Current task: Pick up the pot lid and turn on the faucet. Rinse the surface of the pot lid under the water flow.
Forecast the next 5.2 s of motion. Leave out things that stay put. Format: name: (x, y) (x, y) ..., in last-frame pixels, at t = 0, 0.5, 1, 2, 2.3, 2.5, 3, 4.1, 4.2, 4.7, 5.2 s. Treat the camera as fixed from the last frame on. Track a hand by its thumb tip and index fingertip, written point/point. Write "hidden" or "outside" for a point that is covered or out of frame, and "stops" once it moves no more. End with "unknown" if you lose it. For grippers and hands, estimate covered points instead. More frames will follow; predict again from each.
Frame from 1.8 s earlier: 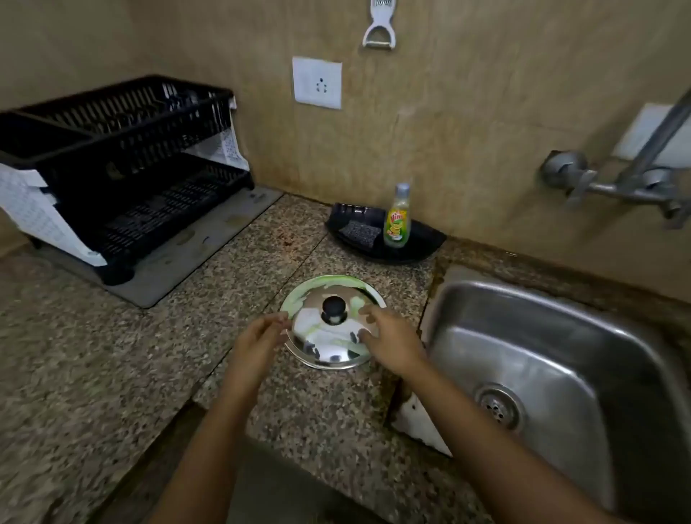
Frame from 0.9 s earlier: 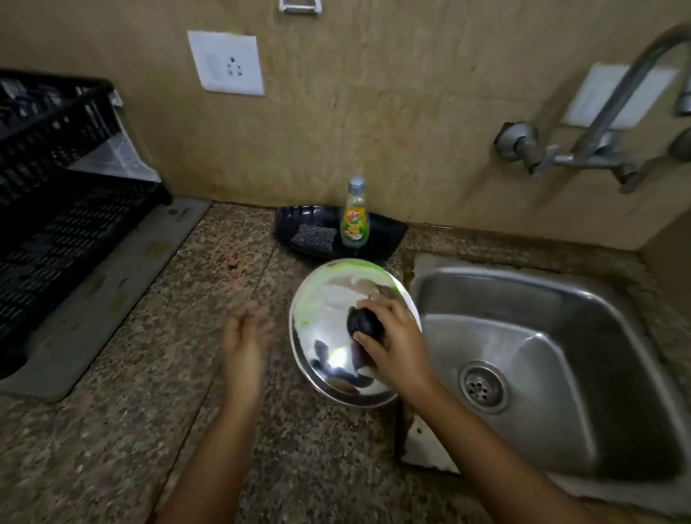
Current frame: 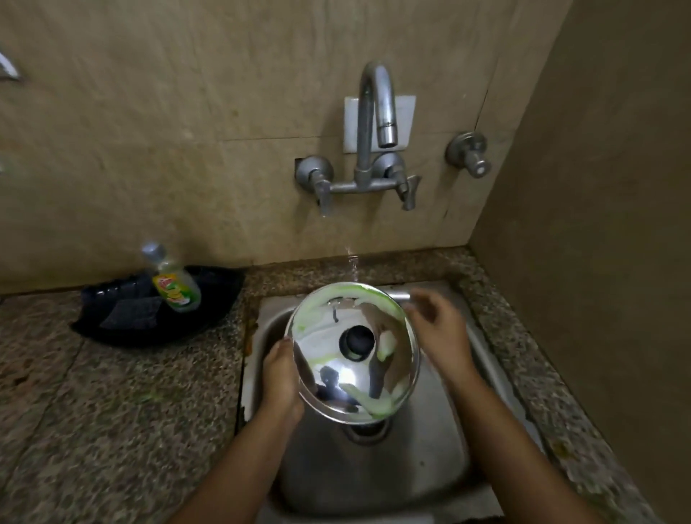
steel pot lid with black knob: (353, 352) (352, 329) (363, 339) (386, 327) (395, 324) (362, 307) (351, 303) (388, 331) (384, 328) (363, 309) (359, 309)
left hand: (289, 337)/(304, 334) (291, 316)/(309, 313) (303, 315)/(320, 316) (326, 300)/(341, 300) (334, 298)/(353, 299) (296, 308)/(331, 313) (300, 294)/(315, 295) (331, 307)/(347, 308) (330, 305)/(345, 309) (299, 295)/(324, 304) (303, 294)/(320, 300)
right hand: (403, 307)/(405, 295) (402, 179)/(398, 195) (413, 178)/(409, 201) (336, 314)/(338, 279) (339, 302)/(344, 272) (357, 370)/(331, 350) (374, 318)/(372, 285) (366, 286)/(368, 261) (367, 285)/(375, 264) (362, 362)/(338, 340) (410, 275)/(410, 264)

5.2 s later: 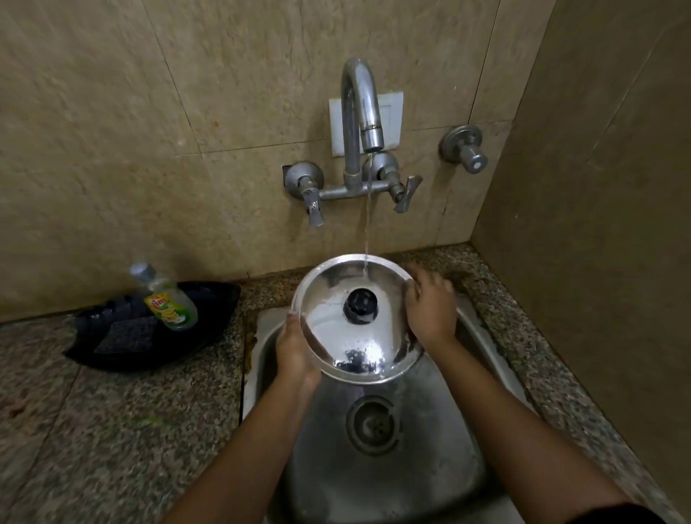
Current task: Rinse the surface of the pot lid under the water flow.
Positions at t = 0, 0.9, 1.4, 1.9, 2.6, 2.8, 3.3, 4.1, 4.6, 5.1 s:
steel pot lid with black knob: (357, 319) (376, 332) (380, 329) (375, 338) (354, 294) (365, 279) (348, 326) (370, 337) (384, 331) (386, 330)
left hand: (298, 307)/(316, 312) (316, 293)/(333, 301) (314, 285)/(335, 295) (321, 283)/(337, 296) (292, 278)/(310, 289) (304, 263)/(323, 274) (290, 305)/(308, 312) (311, 316)/(338, 321) (323, 307)/(346, 312) (320, 303)/(348, 313)
right hand: (409, 279)/(409, 268) (372, 262)/(364, 264) (371, 254)/(362, 253) (348, 269)/(343, 265) (377, 298)/(384, 268) (386, 289)/(395, 256) (375, 340)/(355, 328) (355, 315)/(366, 280) (354, 312)/(361, 277) (354, 302)/(365, 265)

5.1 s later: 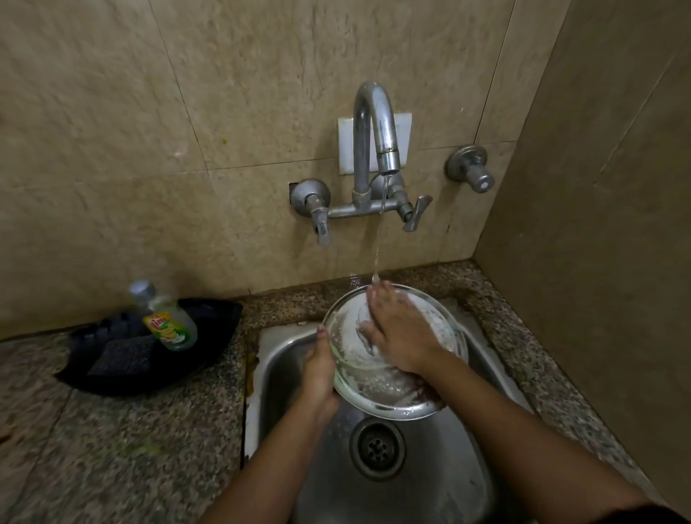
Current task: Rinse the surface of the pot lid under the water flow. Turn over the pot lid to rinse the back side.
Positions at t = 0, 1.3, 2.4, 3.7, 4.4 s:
steel pot lid with black knob: (394, 351) (393, 360) (401, 378) (356, 347) (367, 336)
left hand: (327, 323)/(354, 333) (356, 354)/(356, 343) (358, 354)/(373, 347) (298, 316)/(319, 321) (303, 303)/(326, 310)
right hand: (361, 321)/(371, 283) (355, 303)/(346, 293) (349, 280)/(371, 308) (400, 340)/(397, 303) (415, 195)/(399, 224)

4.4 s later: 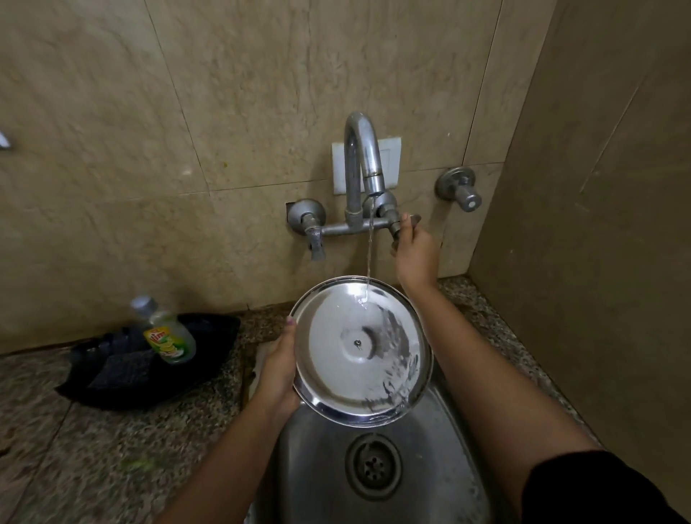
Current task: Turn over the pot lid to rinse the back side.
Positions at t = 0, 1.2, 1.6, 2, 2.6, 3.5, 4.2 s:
steel pot lid with black knob: (360, 350) (371, 362) (363, 357) (379, 371) (387, 384) (383, 382) (380, 372)
left hand: (297, 317)/(320, 324) (309, 334)/(334, 348) (299, 332)/(326, 346) (340, 351)/(342, 349) (351, 344)/(356, 336) (352, 334)/(357, 328) (349, 323)/(354, 321)
right hand: (405, 213)/(390, 241) (373, 367)/(372, 327) (351, 392)/(339, 350) (339, 311)/(333, 297) (332, 322)/(322, 318) (336, 317)/(332, 314) (362, 295)/(360, 296)

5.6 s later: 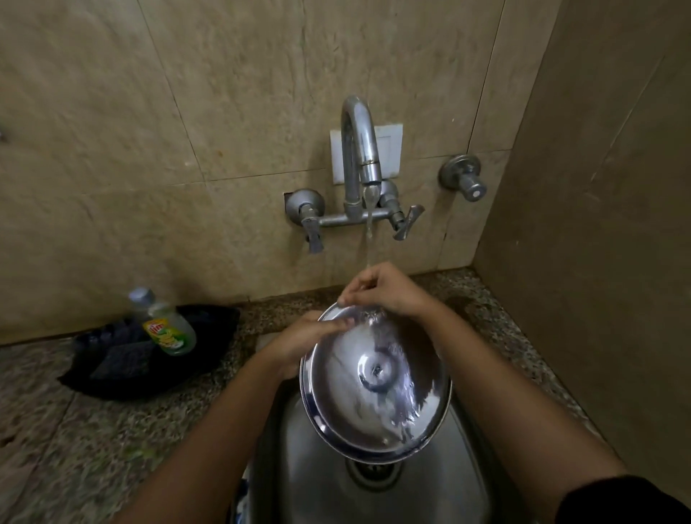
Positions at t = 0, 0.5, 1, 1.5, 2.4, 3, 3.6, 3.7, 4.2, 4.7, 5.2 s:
steel pot lid with black knob: (376, 378) (379, 364) (363, 358) (357, 357) (358, 416) (360, 390) (372, 380) (376, 379) (366, 391) (365, 372) (357, 362)
left hand: (351, 323)/(358, 320) (343, 301)/(358, 306) (304, 318)/(331, 325) (301, 323)/(322, 329) (306, 392)/(324, 400) (306, 383)/(318, 386) (321, 358)/(333, 371) (331, 356)/(341, 363) (335, 342)/(343, 346) (330, 331)/(340, 339) (305, 332)/(319, 336)
right hand: (345, 301)/(344, 299) (336, 296)/(336, 295) (391, 300)/(396, 284) (374, 357)/(385, 313) (384, 426)/(372, 411) (396, 342)/(401, 368) (368, 318)/(375, 319) (370, 314)/(380, 320) (336, 333)/(353, 335) (356, 305)/(374, 319) (361, 284)/(366, 303)

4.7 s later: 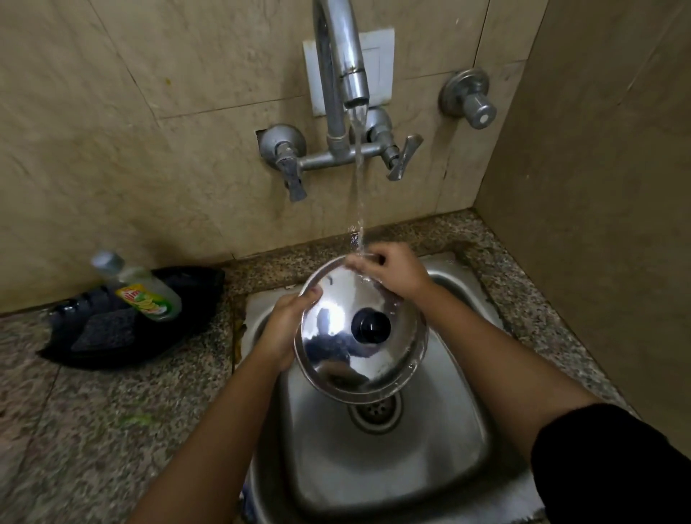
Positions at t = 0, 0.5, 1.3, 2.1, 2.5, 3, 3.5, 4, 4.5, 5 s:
steel pot lid with black knob: (362, 327) (352, 317) (389, 265) (349, 261) (373, 262) (356, 282) (365, 311) (357, 298) (327, 294) (342, 333)
left hand: (322, 287)/(333, 294) (294, 290)/(310, 293) (330, 248)/(350, 257) (297, 243)/(304, 261) (325, 243)/(333, 257) (313, 264)/(321, 268) (321, 260)/(329, 273) (321, 265)/(327, 271) (273, 266)/(286, 277) (301, 331)/(311, 333)
right hand: (348, 257)/(368, 271) (353, 234)/(360, 254) (465, 248)/(437, 263) (408, 241)/(411, 245) (429, 240)/(443, 235) (417, 247)/(412, 250) (366, 234)/(371, 245) (370, 225)/(384, 246) (404, 302)/(396, 259) (373, 325)/(367, 316)

